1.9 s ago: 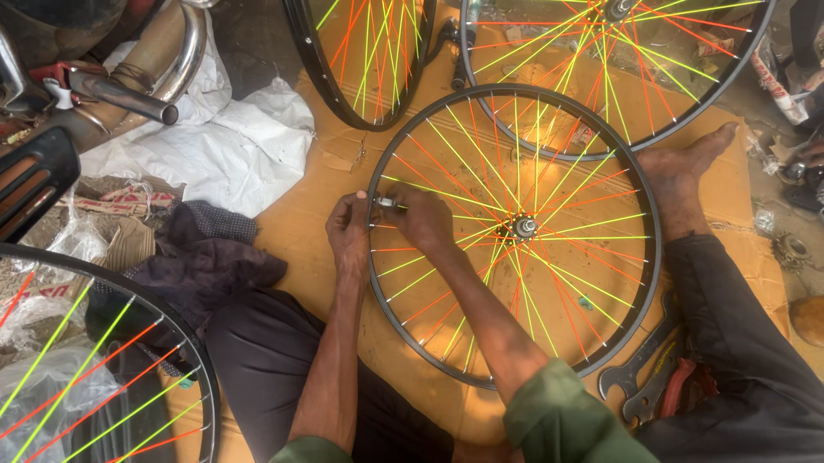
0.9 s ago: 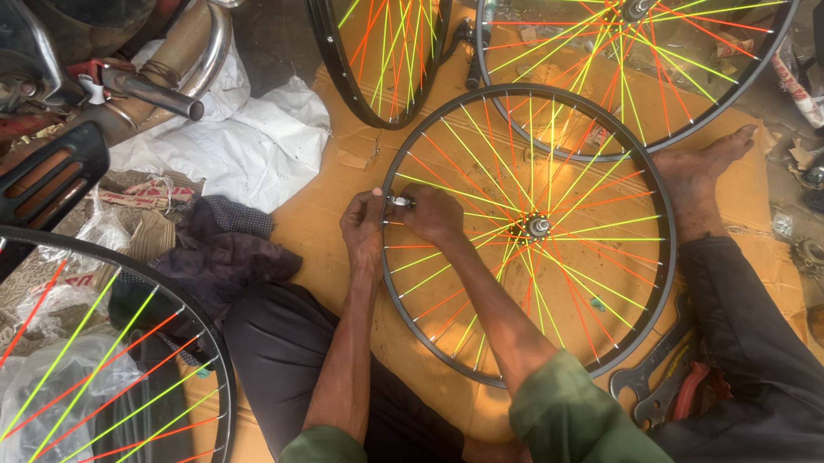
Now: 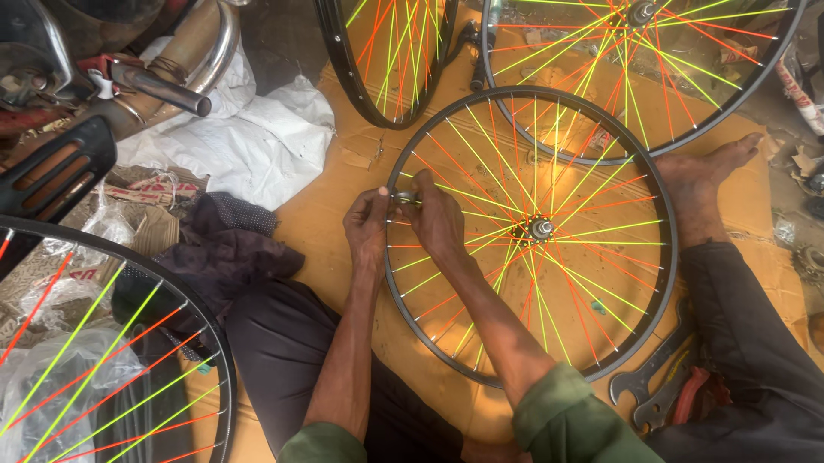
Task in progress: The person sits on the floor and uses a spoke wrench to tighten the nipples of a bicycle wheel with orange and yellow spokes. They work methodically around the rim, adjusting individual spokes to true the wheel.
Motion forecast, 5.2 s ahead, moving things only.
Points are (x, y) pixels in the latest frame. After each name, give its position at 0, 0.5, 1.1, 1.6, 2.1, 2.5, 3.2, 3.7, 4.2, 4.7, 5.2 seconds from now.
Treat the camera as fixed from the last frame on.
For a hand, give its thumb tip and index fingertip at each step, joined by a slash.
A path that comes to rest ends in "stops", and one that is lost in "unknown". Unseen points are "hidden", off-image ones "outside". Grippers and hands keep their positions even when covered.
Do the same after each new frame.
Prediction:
round metal spoke wrench: (406, 197) (404, 202) (403, 200) (419, 198) (400, 221) stops
left hand: (383, 189)/(391, 193) (385, 189)/(391, 192) (382, 189)/(389, 203) (376, 187)/(384, 206) (378, 188)/(376, 219) stops
right hand: (401, 203)/(413, 197) (395, 208)/(406, 202) (403, 187)/(412, 191) (411, 212)/(415, 197) (402, 228)/(410, 217) (399, 229)/(414, 217) (393, 233)/(410, 212) (394, 226)/(412, 214) (395, 232)/(410, 219) (402, 234)/(408, 221) (403, 231)/(408, 224)

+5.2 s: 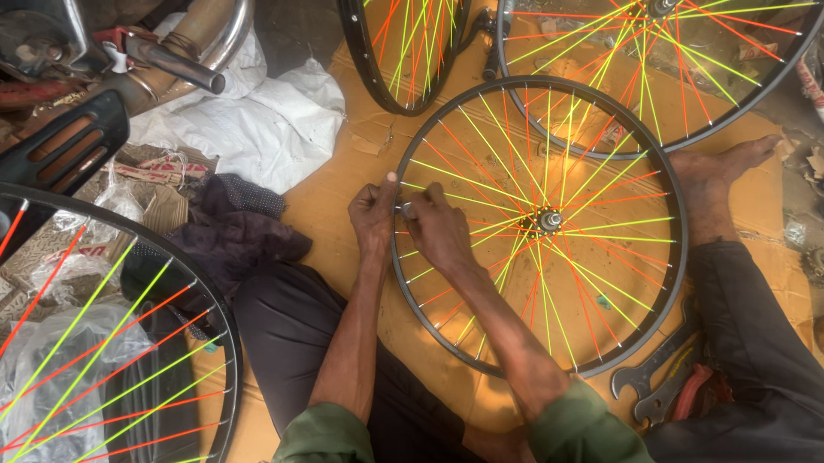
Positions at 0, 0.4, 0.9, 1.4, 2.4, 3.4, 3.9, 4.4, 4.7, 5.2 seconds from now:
round metal spoke wrench: (408, 208) (408, 204) (409, 208) (412, 189) stops
left hand: (390, 174)/(383, 208) (390, 175)/(386, 207) (391, 177)/(387, 205) (389, 175)/(396, 186) stops
right hand: (410, 220)/(415, 213) (403, 200)/(417, 204) (406, 219)/(416, 210) (416, 199)/(413, 191) (407, 191)/(420, 188) stops

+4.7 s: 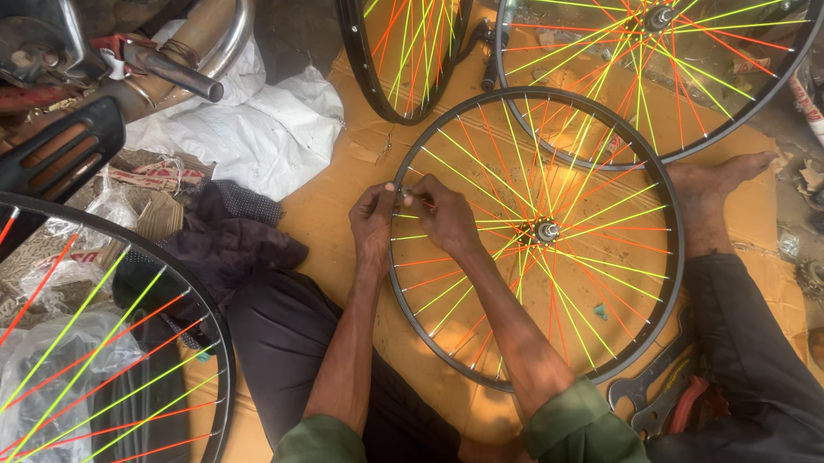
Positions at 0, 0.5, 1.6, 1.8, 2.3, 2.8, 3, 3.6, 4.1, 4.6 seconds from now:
round metal spoke wrench: (406, 193) (407, 193) (404, 195) (406, 192) (407, 216) stops
left hand: (390, 186)/(399, 191) (389, 185)/(396, 192) (389, 186)/(397, 192) (390, 185)/(397, 192) (384, 182)/(382, 212) stops
right hand: (405, 199)/(417, 195) (405, 201)/(419, 193) (405, 201)/(416, 199) (405, 203)/(416, 198) (413, 225)/(408, 205) (405, 223)/(417, 205) (405, 227)/(417, 210) (403, 224)/(416, 207) (408, 224)/(419, 207) (401, 224)/(409, 206)

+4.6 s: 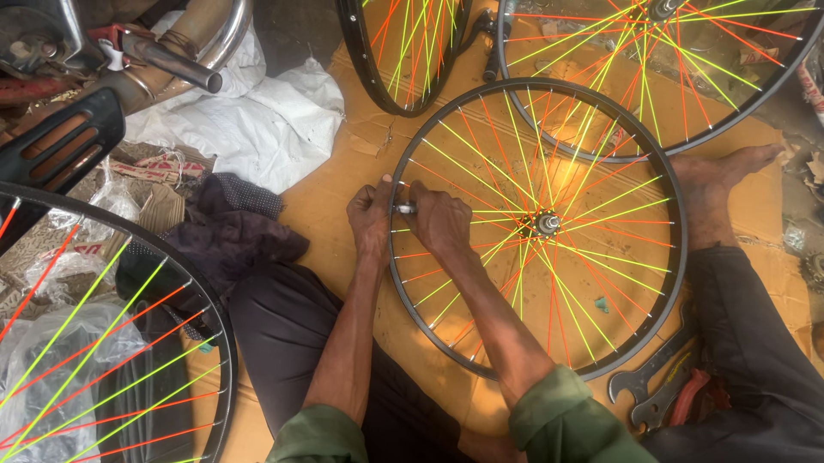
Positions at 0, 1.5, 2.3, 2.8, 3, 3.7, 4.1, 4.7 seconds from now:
right hand: (402, 217)/(410, 200) (398, 216)/(412, 204) (400, 219)/(409, 212) (405, 196)/(418, 204) (402, 199)/(415, 205) (401, 199)/(415, 206) (409, 217)/(413, 210) (407, 219)/(408, 215)

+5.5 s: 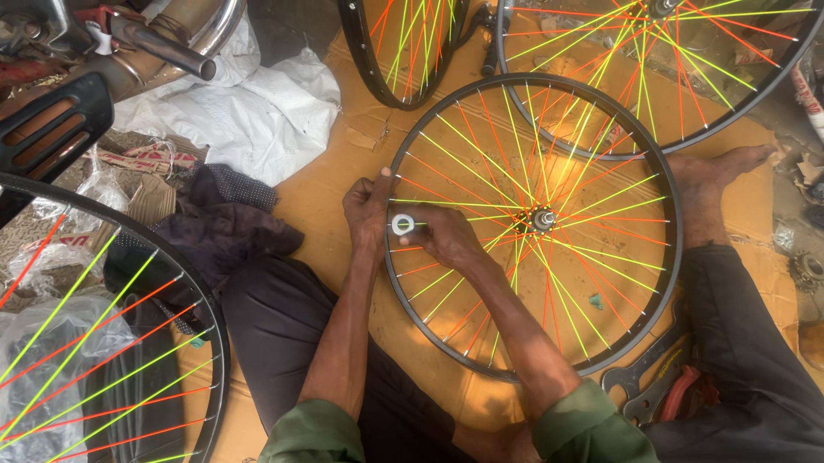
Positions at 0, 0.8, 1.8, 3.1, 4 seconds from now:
round metal spoke wrench: (403, 224) (407, 183) (405, 186) (403, 186) (409, 181)
left hand: (386, 171)/(378, 199) (386, 174)/(395, 179) stops
right hand: (405, 235)/(400, 217) (400, 193)/(415, 174) (406, 194)/(412, 183) (403, 192)/(414, 189) (402, 191)/(413, 182)

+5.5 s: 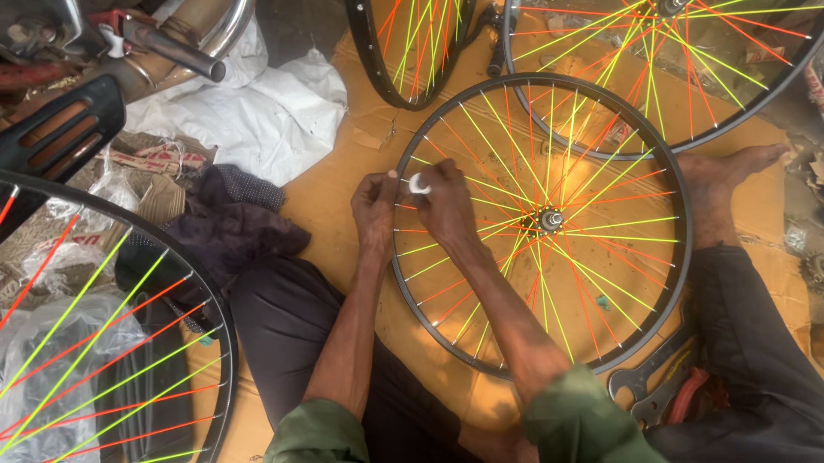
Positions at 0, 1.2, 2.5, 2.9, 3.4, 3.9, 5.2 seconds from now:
round metal spoke wrench: (418, 184) (407, 217) (406, 211) (409, 208) stops
left hand: (392, 171)/(394, 184) (385, 172)/(383, 204) stops
right hand: (420, 195)/(421, 181) (411, 224)/(410, 206) (406, 216)/(410, 204) (404, 219)/(415, 208) (397, 216)/(410, 202) stops

